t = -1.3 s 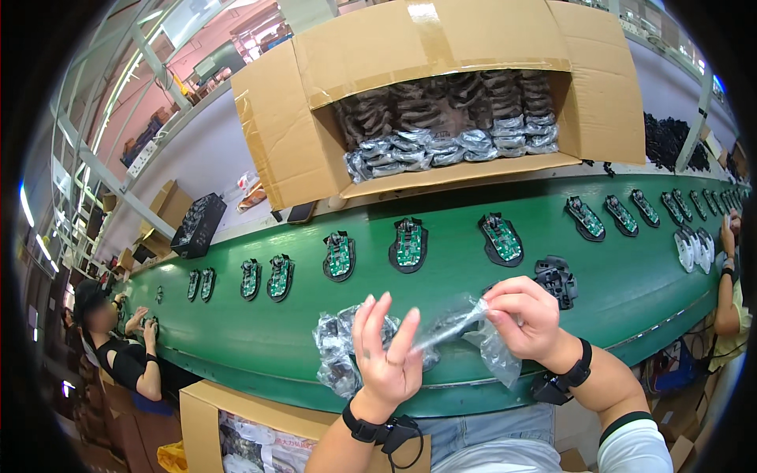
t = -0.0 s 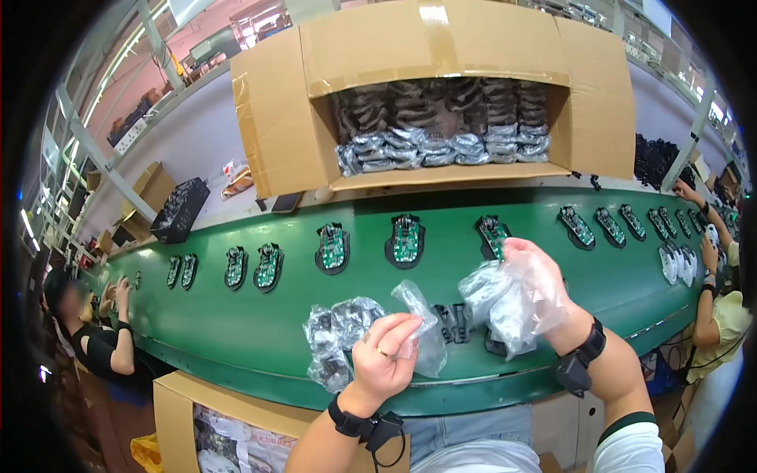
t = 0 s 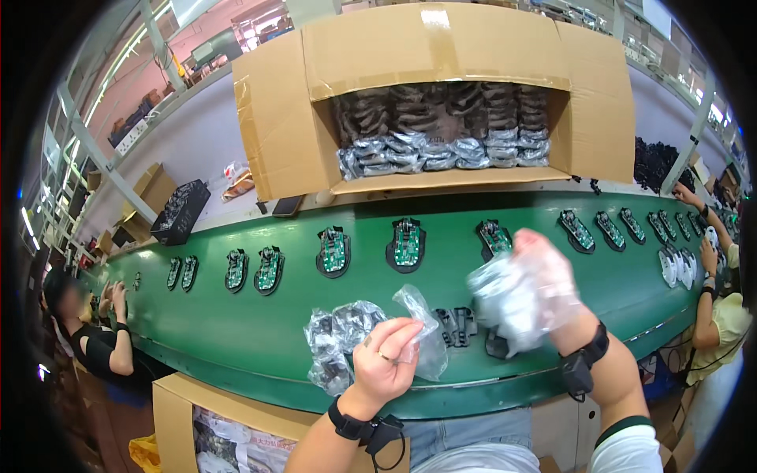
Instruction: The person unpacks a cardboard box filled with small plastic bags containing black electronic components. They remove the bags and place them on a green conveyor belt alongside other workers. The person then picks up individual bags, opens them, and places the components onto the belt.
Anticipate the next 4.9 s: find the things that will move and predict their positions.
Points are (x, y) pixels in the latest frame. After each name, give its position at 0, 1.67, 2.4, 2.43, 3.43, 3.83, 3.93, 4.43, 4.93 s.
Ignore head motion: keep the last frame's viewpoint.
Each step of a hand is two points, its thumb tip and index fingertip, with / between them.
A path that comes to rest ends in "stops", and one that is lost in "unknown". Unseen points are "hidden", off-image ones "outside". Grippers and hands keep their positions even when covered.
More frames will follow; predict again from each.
bunch of empty clear plastic bags: (511, 302) (570, 336) (516, 338) (516, 332) (475, 286) (437, 320) (457, 346) (457, 362) (495, 335)
pile of black plastic components: hidden (498, 307) (469, 309) (465, 302) (378, 160) stops
clear plastic component bag: hidden (354, 320) (354, 320) (354, 320) (363, 318) (328, 318) (332, 299) (397, 321) (421, 288)
left hand: (412, 336)/(418, 320) (467, 355)/(471, 273) (462, 330)/(472, 274) (461, 325)/(471, 267) (379, 336)/(379, 306) (335, 300)/(335, 288) (324, 280)/(330, 272) (370, 292)/(376, 287) (367, 294)/(361, 284)
right hand: (537, 230)/(535, 220) (527, 350)/(518, 270) (477, 332)/(466, 281) (475, 327)/(462, 275) (440, 266)/(444, 239) (399, 289)/(393, 286) (406, 328)/(415, 328) (420, 332)/(412, 302) (475, 291)/(478, 288)

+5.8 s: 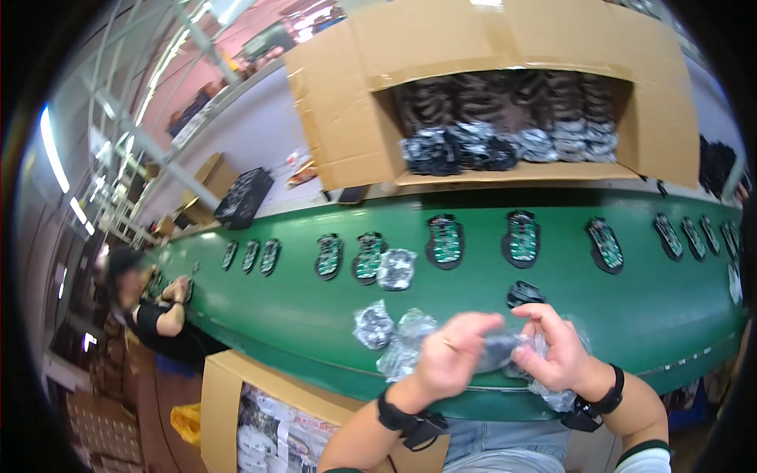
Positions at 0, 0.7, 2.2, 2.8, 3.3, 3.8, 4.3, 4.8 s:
bunch of empty clear plastic bags: (551, 376) (580, 341) (544, 360) (535, 364) (529, 381) (535, 373) (532, 348) (502, 392)
clear plastic component bag: (497, 350) (533, 290) hidden hidden hidden hidden hidden hidden
clear plastic component bag: (415, 328) (415, 328) (489, 317) hidden hidden hidden hidden hidden
clear plastic component bag: hidden hidden hidden (474, 312) (437, 298) (473, 324) (504, 298) hidden
clear plastic component bag: hidden hidden hidden hidden (437, 366) (437, 366) (437, 366) (442, 334)
left hand: (482, 337)/(493, 316) (484, 332)/(485, 302) (478, 330)/(482, 302) (447, 310)/(449, 287) (384, 300)/(409, 277) (449, 343)/(467, 319) (452, 331)/(450, 300) (440, 329)/(432, 318)
right hand: (520, 354)/(519, 332) (566, 293)/(561, 283) (533, 313)/(520, 309) (524, 320)/(518, 315) (496, 346)/(498, 325) (505, 327)/(500, 311) (544, 303)/(545, 304) (481, 368)/(489, 364)

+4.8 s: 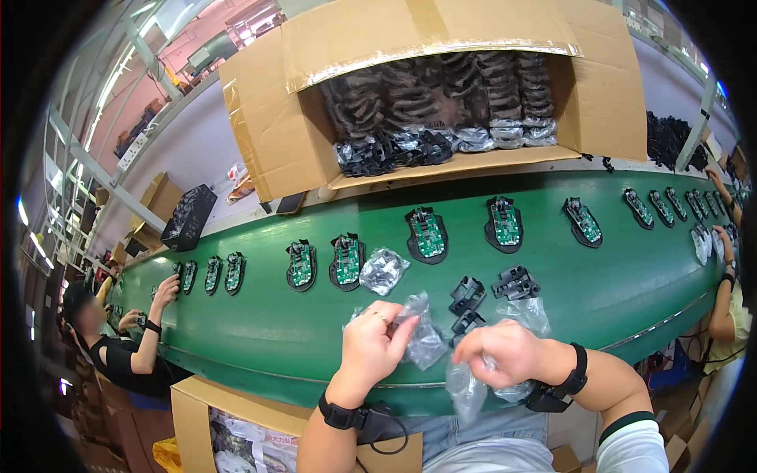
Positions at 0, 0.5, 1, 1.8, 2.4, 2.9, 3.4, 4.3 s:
bunch of empty clear plastic bags: (491, 378) (481, 377) (472, 370) (462, 378) (454, 380) (450, 382) (439, 380) (440, 358)
clear plastic component bag: (421, 332) (429, 315) (419, 310) hidden hidden hidden hidden hidden
clear plastic component bag: (352, 322) (352, 322) (363, 327) (381, 334) (386, 317) hidden hidden hidden
clear plastic component bag: (383, 271) (383, 271) (383, 271) (383, 271) (383, 271) (383, 271) (387, 276) (385, 312)
left hand: (414, 327)/(404, 317) (431, 337)/(420, 302) (372, 309)/(376, 302) (340, 327)/(339, 319) (351, 322)/(349, 317) (365, 311)/(360, 297) (387, 298)/(379, 294) (360, 319)/(344, 289)
right hand: (465, 359)/(472, 354) (461, 334)/(452, 316) (460, 322)/(451, 314) (435, 353)/(433, 344) (427, 356)/(422, 337) (430, 379)/(450, 367) (417, 384)/(432, 370) (423, 330)/(422, 301)

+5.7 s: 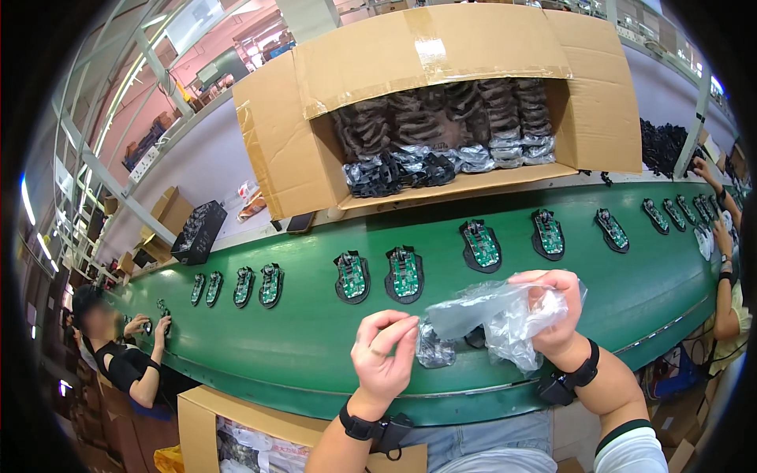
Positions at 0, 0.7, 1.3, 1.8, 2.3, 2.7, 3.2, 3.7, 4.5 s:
bunch of empty clear plastic bags: (520, 329) (480, 374) (477, 364) (471, 353) (463, 361) (474, 358) (447, 369) (448, 371) (456, 376)
clear plastic component bag: (434, 348) (437, 343) (434, 329) (420, 325) (414, 334) (412, 343) (435, 316) (439, 318) (429, 315)
left hand: (419, 331)/(416, 318) (424, 359)/(415, 346) (404, 333)/(408, 321) (378, 332)/(384, 318) (367, 335)/(371, 319) (404, 352)/(413, 344) (403, 355)/(406, 318) (412, 350)/(413, 347) (405, 332)/(410, 322)
right hand: (509, 321)/(535, 284) (467, 358)/(469, 336) (466, 333)/(462, 316) (459, 329)/(450, 303) (461, 335)/(449, 312) (474, 323)/(467, 296) (448, 367)/(438, 344) (447, 357)/(444, 349) (447, 367)/(436, 361)

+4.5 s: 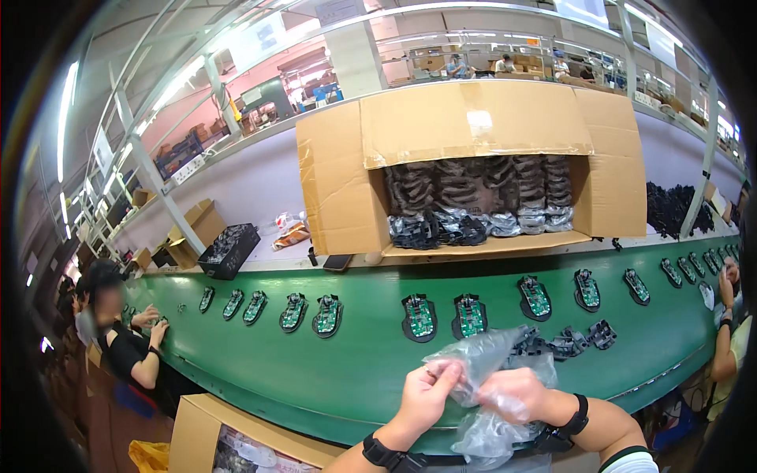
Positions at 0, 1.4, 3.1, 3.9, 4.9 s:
bunch of empty clear plastic bags: (494, 408) (463, 359) (428, 371) (450, 374) outside
left hand: (453, 369)/(457, 361) (458, 401)/(443, 383) (438, 412)/(443, 413) (462, 419)/(479, 406) outside
right hand: (486, 401)/(480, 395) (464, 342)/(450, 318) (426, 379)/(423, 356) (462, 386)/(443, 352) (470, 385)/(459, 381)

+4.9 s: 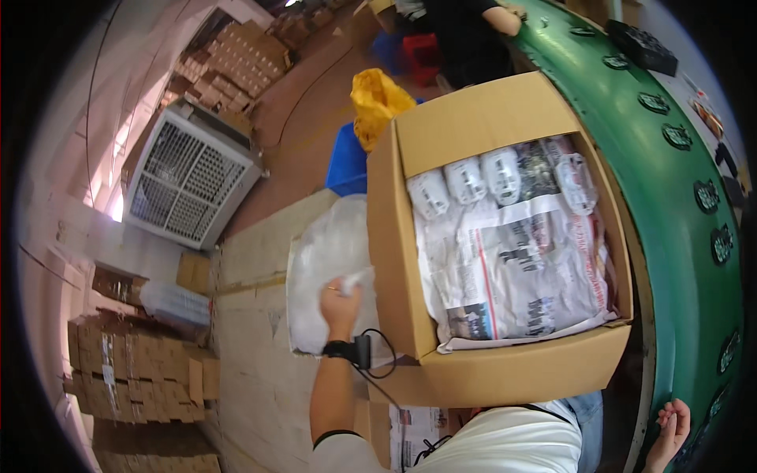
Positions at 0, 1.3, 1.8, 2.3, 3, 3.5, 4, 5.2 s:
left hand: (358, 283)/(346, 278) (340, 303)/(331, 300) (352, 287)/(339, 284) (372, 294)/(362, 288) (383, 364)/(396, 344) (625, 441)/(667, 426) (648, 470)/(677, 462) unknown
right hand: (672, 416)/(675, 402) (673, 410)/(676, 399) (672, 412)/(677, 400) (673, 412)/(678, 399) (633, 417)/(641, 403) unknown

